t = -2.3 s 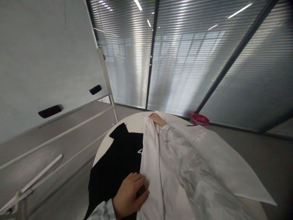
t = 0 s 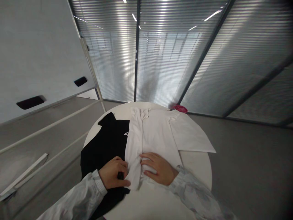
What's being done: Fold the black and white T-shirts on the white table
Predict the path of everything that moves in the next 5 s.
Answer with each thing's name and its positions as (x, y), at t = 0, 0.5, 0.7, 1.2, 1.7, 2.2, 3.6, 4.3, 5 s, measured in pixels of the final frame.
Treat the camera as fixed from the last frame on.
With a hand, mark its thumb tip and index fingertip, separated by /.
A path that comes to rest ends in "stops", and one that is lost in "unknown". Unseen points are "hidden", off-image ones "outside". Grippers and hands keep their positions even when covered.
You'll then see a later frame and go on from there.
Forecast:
plain white T-shirt: (151, 142) (151, 143) (151, 142) (150, 147) (147, 147) (146, 148) (152, 149) (148, 148) (146, 148)
left hand: (130, 187)/(123, 181) (130, 182)/(120, 182) (126, 184)/(118, 183) (139, 123)/(136, 124) (141, 123)/(139, 118) (141, 122)/(139, 118) (141, 123)/(139, 117) (141, 123)/(139, 117) (139, 115)/(137, 117)
right hand: (145, 173)/(141, 166) (146, 172)/(140, 162) (149, 172)/(143, 161) (148, 119)/(147, 115) (150, 117)/(150, 118) (147, 111)/(149, 110) (174, 115)/(178, 117) (148, 103)/(150, 102) (161, 143)/(159, 139)

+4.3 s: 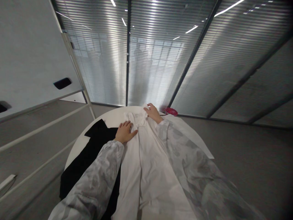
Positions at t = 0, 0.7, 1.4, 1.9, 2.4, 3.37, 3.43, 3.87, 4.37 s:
plain white T-shirt: (146, 160) (143, 161) (142, 161) (142, 168) (140, 168) (140, 156) (139, 156) (137, 152) (136, 154)
left hand: (137, 131)/(134, 124) (134, 122)/(132, 125) (133, 119)/(129, 116) (154, 166)/(155, 154) (153, 155)/(151, 153) (131, 115)/(126, 118) (131, 116)/(127, 118) (126, 109)/(123, 111) (128, 115)/(126, 111)
right hand: (144, 109)/(145, 107) (160, 154)/(158, 150) (168, 191)/(165, 184) (166, 191)/(166, 194) (164, 189)/(164, 185) (146, 114)/(149, 115) (145, 114)/(149, 114) (147, 106)/(147, 107) (144, 115)/(143, 112)

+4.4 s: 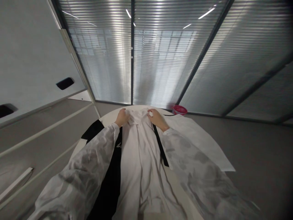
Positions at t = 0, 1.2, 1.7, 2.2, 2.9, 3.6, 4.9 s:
plain white T-shirt: (140, 159) (141, 150) (141, 151) (141, 151) (142, 152) (144, 156) (142, 155)
left hand: (132, 116)/(129, 111) (157, 177)/(159, 172) (153, 164)/(153, 168) (159, 170)/(154, 175) (163, 189)/(167, 181) (164, 193)/(162, 190) (157, 179)/(162, 180)
right hand: (149, 115)/(148, 113) (164, 176)/(164, 181) (158, 200)/(159, 176) (162, 182)/(165, 180) (181, 171)/(182, 176) (184, 165)/(186, 168) (173, 192)/(170, 185)

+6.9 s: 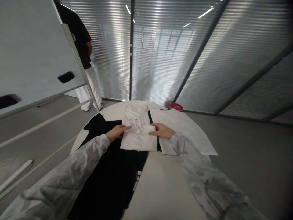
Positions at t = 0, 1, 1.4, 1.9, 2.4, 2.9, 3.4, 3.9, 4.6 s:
plain white T-shirt: (138, 131) (138, 128) (138, 128) (137, 125) (136, 118) (135, 117) (135, 120) (135, 134) (135, 133)
left hand: (132, 126)/(130, 130) (129, 123)/(125, 122) (128, 123)/(123, 121) (127, 118)/(125, 116) (128, 108)/(121, 108) (130, 125)/(124, 125) (118, 126)/(115, 128) (119, 139)/(116, 137) (124, 123)/(119, 124)
right hand: (149, 133)/(149, 129) (149, 121)/(151, 120) (147, 125)/(152, 125) (147, 119)/(149, 116) (143, 108)/(147, 105) (146, 124)/(150, 124) (155, 128)/(158, 127) (150, 136)/(151, 133) (149, 123)/(151, 125)

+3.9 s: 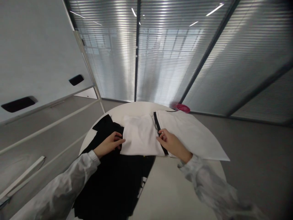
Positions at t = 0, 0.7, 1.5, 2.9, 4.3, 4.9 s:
plain white T-shirt: (141, 136) (141, 135) (141, 135) (144, 115) (143, 136) (142, 137)
left hand: (126, 140)/(122, 138) (130, 124)/(125, 125) (131, 120)/(126, 120) (130, 120)/(129, 115) (135, 156)/(131, 149) (133, 163)/(128, 161)
right hand: (157, 138)/(158, 135) (155, 125)/(157, 127) (154, 120)/(157, 122) (161, 117)/(162, 112) (154, 155)/(157, 150) (157, 159)/(159, 160)

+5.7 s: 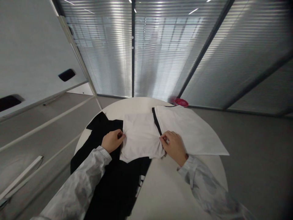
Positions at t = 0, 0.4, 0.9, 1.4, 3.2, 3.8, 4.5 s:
plain white T-shirt: (141, 137) (140, 136) (140, 137) (141, 137) (140, 135) (183, 74) (185, 130)
left hand: (124, 135)/(121, 137) (127, 141)/(120, 145) (124, 159)/(118, 159) (127, 140)/(121, 143) (130, 117)/(128, 116) unknown
right hand: (161, 138)/(162, 140) (159, 140)/(162, 142) (159, 146)/(164, 147) (161, 135)/(162, 137) (145, 117)/(147, 114) (199, 72)/(200, 70) (199, 126)/(200, 125)

